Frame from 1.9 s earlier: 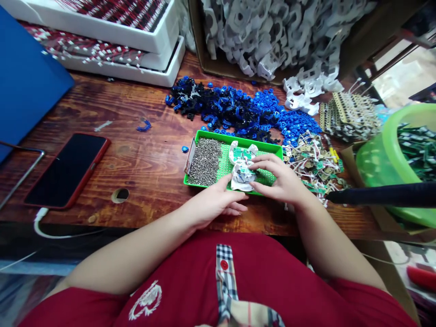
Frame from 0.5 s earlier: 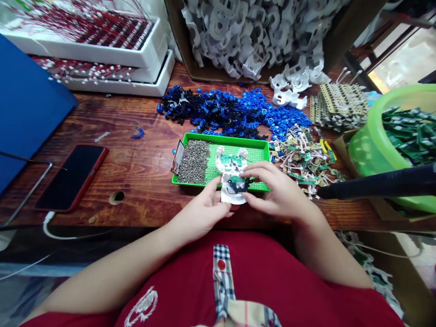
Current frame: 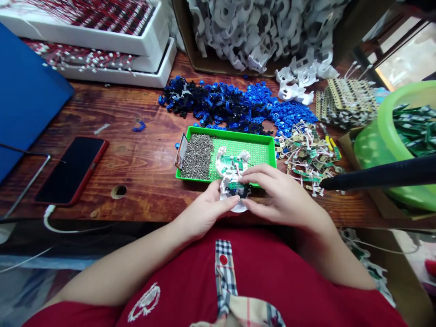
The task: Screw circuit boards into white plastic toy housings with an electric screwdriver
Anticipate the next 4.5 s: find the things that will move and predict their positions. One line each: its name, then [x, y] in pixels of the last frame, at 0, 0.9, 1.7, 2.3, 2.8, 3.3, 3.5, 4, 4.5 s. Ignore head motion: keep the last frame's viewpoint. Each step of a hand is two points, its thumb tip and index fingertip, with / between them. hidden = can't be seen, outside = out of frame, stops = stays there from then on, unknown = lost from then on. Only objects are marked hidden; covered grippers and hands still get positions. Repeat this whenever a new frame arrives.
white plastic toy housing with green circuit boards: [233, 178] [232, 180] [239, 259] [238, 287] [221, 217] [234, 225] [235, 227] [236, 222] [233, 220]
black electric screwdriver: [384, 175] [384, 175] [384, 175] [384, 175] [384, 175] [403, 178] [396, 185] [374, 112] [360, 104]
left hand: [241, 197]/[238, 181] [236, 194]/[236, 176] [231, 241]/[239, 216] [215, 252]/[230, 241] [232, 232]/[235, 220] [246, 242]/[248, 231] [249, 247]/[249, 236] [250, 235]/[246, 218] [244, 231]/[242, 213]
right hand: [247, 202]/[239, 183] [250, 196]/[247, 185] [248, 251]/[243, 239] [251, 261]/[246, 269] [237, 238]/[237, 229] [376, 179]/outside [393, 179]/[417, 170] [322, 140]/[311, 135] [311, 127]/[306, 131]

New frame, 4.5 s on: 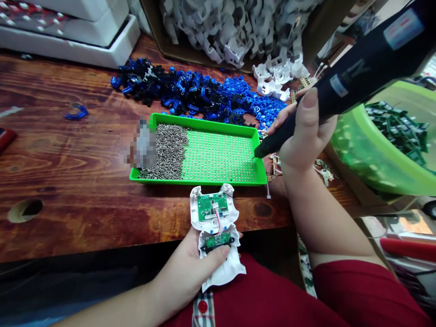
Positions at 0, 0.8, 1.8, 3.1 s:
black electric screwdriver: [347, 82] [340, 92] [319, 178] [343, 158]

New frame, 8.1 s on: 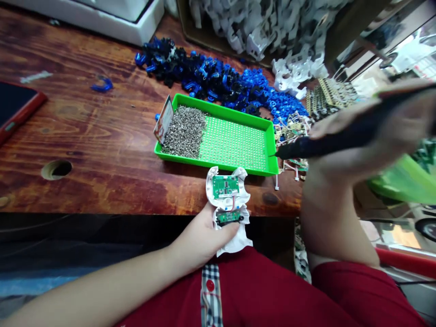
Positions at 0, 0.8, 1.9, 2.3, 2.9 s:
black electric screwdriver: hidden [361, 94] hidden hidden [358, 137]

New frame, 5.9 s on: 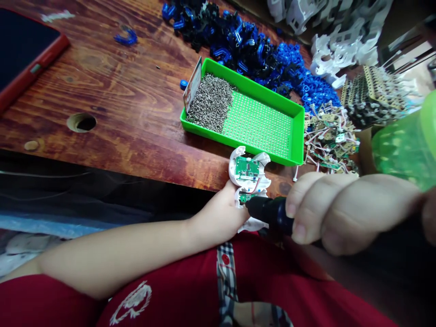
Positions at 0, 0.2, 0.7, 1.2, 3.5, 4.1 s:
black electric screwdriver: hidden hidden outside outside [409, 144] [425, 108]
left hand: [266, 206]/[268, 175] [265, 207]/[264, 177] [262, 200]/[254, 184] [264, 201]/[257, 190] [262, 202]/[256, 181] [262, 200]/[255, 180]

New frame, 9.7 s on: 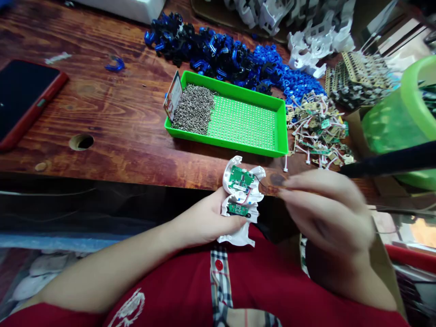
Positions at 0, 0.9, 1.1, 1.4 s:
left hand: [252, 222]/[253, 192] [249, 222]/[250, 194] [247, 219]/[248, 198] [247, 221]/[249, 204]
right hand: [285, 202]/[275, 197] [258, 213]/[246, 208] [257, 207]/[250, 204] [261, 204]/[254, 205]

